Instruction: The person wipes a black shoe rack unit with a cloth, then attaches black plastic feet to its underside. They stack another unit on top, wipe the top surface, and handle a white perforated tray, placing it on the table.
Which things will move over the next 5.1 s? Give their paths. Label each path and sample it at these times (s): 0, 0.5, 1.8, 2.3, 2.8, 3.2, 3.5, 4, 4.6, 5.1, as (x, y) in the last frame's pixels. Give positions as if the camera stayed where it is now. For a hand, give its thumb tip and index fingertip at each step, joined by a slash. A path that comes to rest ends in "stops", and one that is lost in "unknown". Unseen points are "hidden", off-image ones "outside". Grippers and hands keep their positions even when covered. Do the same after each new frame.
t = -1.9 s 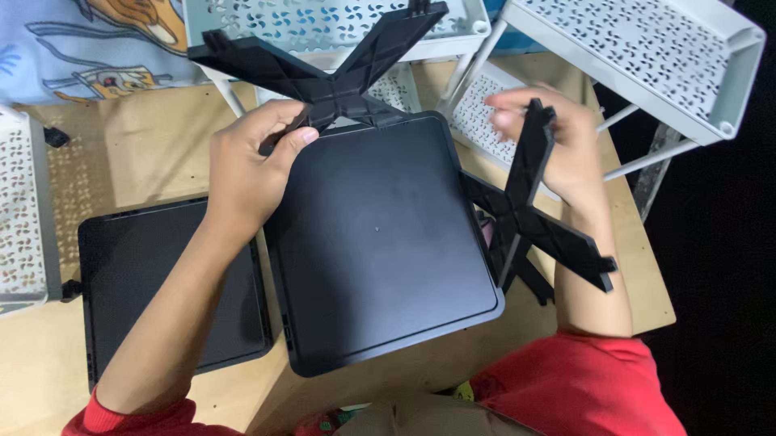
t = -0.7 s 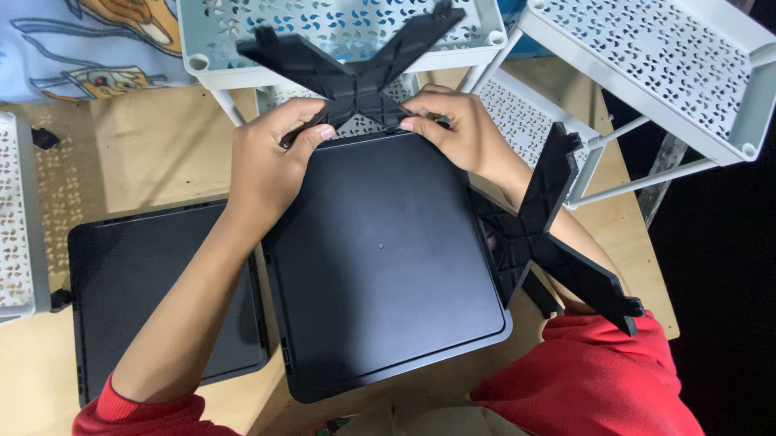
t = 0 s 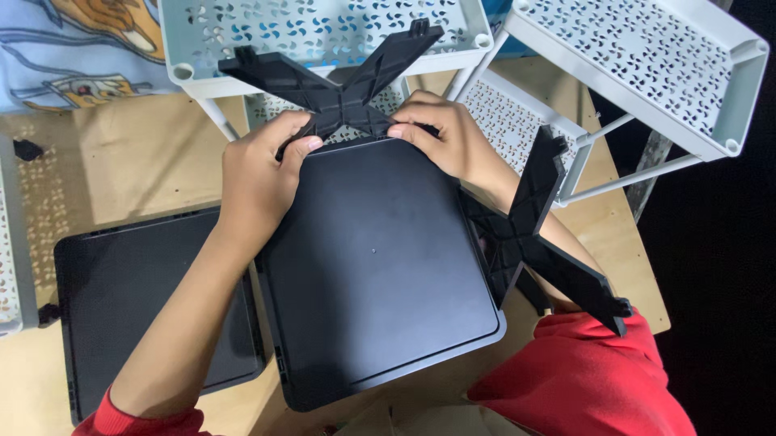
black X-shaped plastic support: (525, 283) (525, 283) (525, 283) (525, 283) (529, 273) (528, 274) (539, 280) (597, 305) (608, 394) (480, 400)
left hand: (314, 140)/(306, 121) (321, 143)/(313, 122) (369, 427)/(396, 431) (520, 380)/(548, 381) (505, 344)/(513, 303) (515, 346)/(520, 296) (521, 347)/(537, 307) (546, 384)/(580, 363) outside/(565, 429) outside/(437, 423)
right hand: (393, 133)/(393, 126) (395, 140)/(399, 133) (567, 230)/(556, 220) (559, 281)/(551, 267) (534, 301)/(559, 257) (523, 307)/(531, 273) (540, 317)/(538, 284) (586, 340)/(611, 293) (593, 403)/(630, 375) (493, 426)/(518, 390)

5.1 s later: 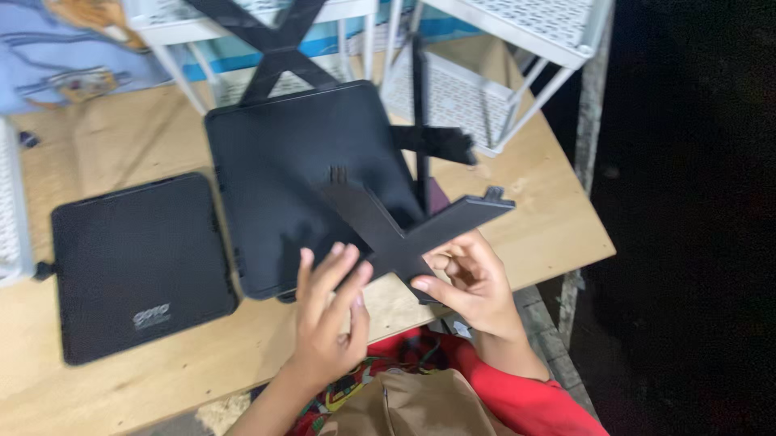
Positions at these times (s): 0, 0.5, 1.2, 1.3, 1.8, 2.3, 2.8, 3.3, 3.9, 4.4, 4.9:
black X-shaped plastic support: (400, 251) (305, 208) (237, 220) (221, 221) (154, 212) (163, 208) (165, 202) (151, 206) (155, 206) (157, 200) (172, 188)
left hand: (354, 295)/(365, 266) (284, 305)/(272, 252) (272, 263)/(215, 191) (241, 247)/(209, 190) (175, 242)/(148, 177) (186, 238)/(166, 180) (190, 231)/(170, 178) (191, 233)/(160, 176) (191, 232)/(164, 177) (192, 224)/(152, 165) (209, 221)/(177, 157)
right hand: (422, 285)/(435, 248) (344, 232)/(356, 152) (275, 261)/(271, 214) (259, 265)/(249, 213) (339, 204)/(333, 171) (350, 207)/(342, 180) (346, 207)/(337, 181) stops

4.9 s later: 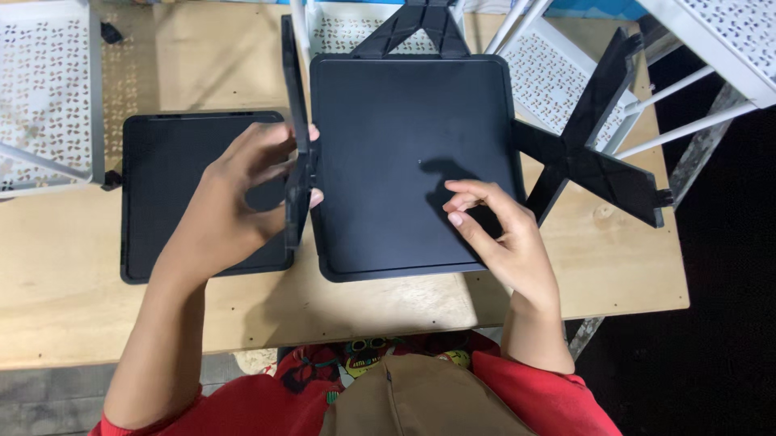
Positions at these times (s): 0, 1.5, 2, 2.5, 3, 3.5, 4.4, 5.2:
black X-shaped plastic support: (301, 163) (313, 167) (276, 168) stops
black shelf panel with goto logo: (206, 195) (206, 195) (206, 195) (206, 195) (206, 195) (205, 221) (84, 274) (133, 343)
left hand: (316, 200)/(307, 124) (341, 206)/(303, 146) (189, 264)/(141, 232) (127, 280)/(90, 254) (134, 263)/(90, 246) (130, 262)/(107, 240) outside outside
right hand: (452, 217)/(451, 187) (479, 218)/(475, 206) (327, 346)/(309, 337) (259, 318)/(242, 307) (255, 272)/(251, 222) (256, 262)/(266, 213) (234, 344)/(225, 281) (380, 415)/(383, 411)

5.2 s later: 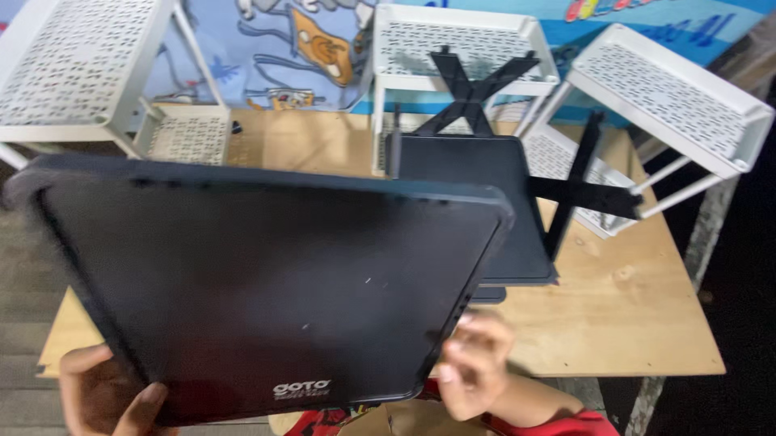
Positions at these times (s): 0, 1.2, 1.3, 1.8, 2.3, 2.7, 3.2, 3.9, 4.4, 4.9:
black shelf panel with goto logo: (276, 291) (482, 218) (486, 187) (490, 151) (488, 161) (488, 168) (482, 172) (486, 171) (493, 176) (499, 178)
left hand: (152, 384)/(116, 353) (334, 165)/(336, 138) (347, 117)/(345, 90) (385, 83)/(377, 56) (430, 28)/(412, 28) (435, 24)/(421, 34) (432, 24)/(418, 41) (435, 30)/(425, 38) (436, 37)/(428, 44) (409, 11)/(434, 43)
right hand: (445, 364)/(454, 341) (596, 112)/(582, 69) (599, 82)/(588, 39) (570, 41)/(556, 31) (557, 47)/(546, 47) (550, 41)/(551, 57) (548, 40)/(540, 40) (548, 43)/(535, 44) (547, 50)/(535, 51) (491, 24)/(480, 21)

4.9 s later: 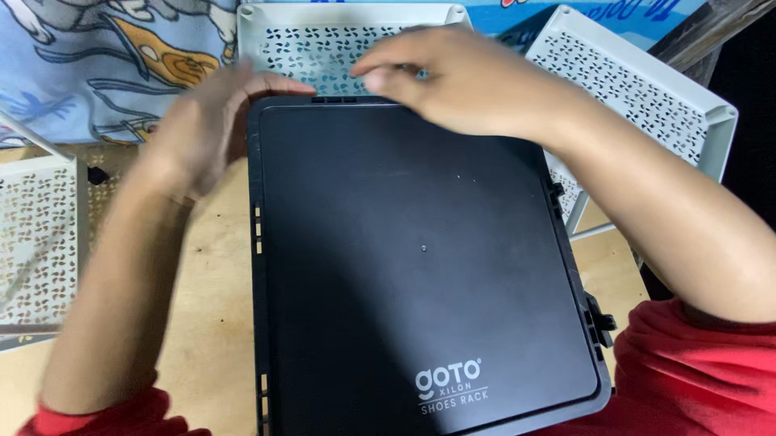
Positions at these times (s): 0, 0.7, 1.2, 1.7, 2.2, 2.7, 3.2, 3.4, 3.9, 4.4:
black X-shaped plastic support: hidden hidden hidden hidden hidden hidden (304, 315) (300, 332) (290, 337) (283, 334)
black shelf panel with goto logo: (423, 251) (445, 252) (445, 254) (442, 256) (448, 251) (450, 254) (437, 269) (436, 272) (414, 287) (426, 282)
left hand: (252, 67)/(306, 95) (319, 144)/(319, 111) (319, 140)/(317, 126) (312, 145)/(308, 101) (304, 149)/(301, 127) (269, 202)/(270, 159) (296, 259)/(306, 215) (294, 284)/(285, 206) (315, 378)/(285, 254) (313, 377)/(279, 259)
right hand: (368, 81)/(357, 70) (342, 93)/(355, 113) (337, 95)/(355, 108) (332, 102)/(353, 119) (345, 95)/(338, 89) (298, 239)/(253, 208) (300, 293)/(257, 221) (301, 298)/(256, 225) outside/(316, 285) outside/(321, 296)

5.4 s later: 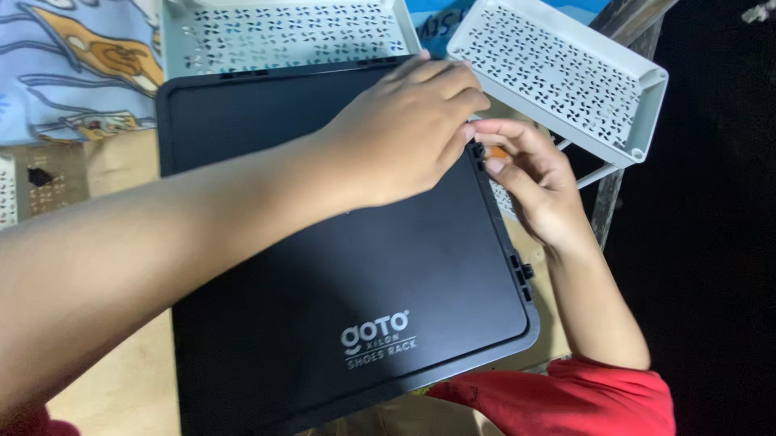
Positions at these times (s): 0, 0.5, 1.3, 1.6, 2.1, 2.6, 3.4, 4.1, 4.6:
black shelf panel with goto logo: (346, 230) (339, 219) (336, 218) (340, 218) (345, 217) (347, 216) (369, 223) (377, 232) (375, 217)
left hand: (465, 131)/(474, 103) (482, 114)/(469, 117) (483, 112)/(471, 106) (479, 124)/(471, 107) (474, 124)/(472, 101) (477, 125)/(477, 106) (529, 374)/(555, 261) (527, 393)/(569, 282) (506, 365)/(563, 258)
right hand: (487, 165)/(479, 127) (485, 159)/(486, 147) (477, 165)/(477, 158) (485, 168)/(482, 134) (486, 163)/(481, 114) (489, 164)/(489, 113) (510, 312)/(524, 264) (527, 319)/(530, 275) (523, 310)/(520, 273)

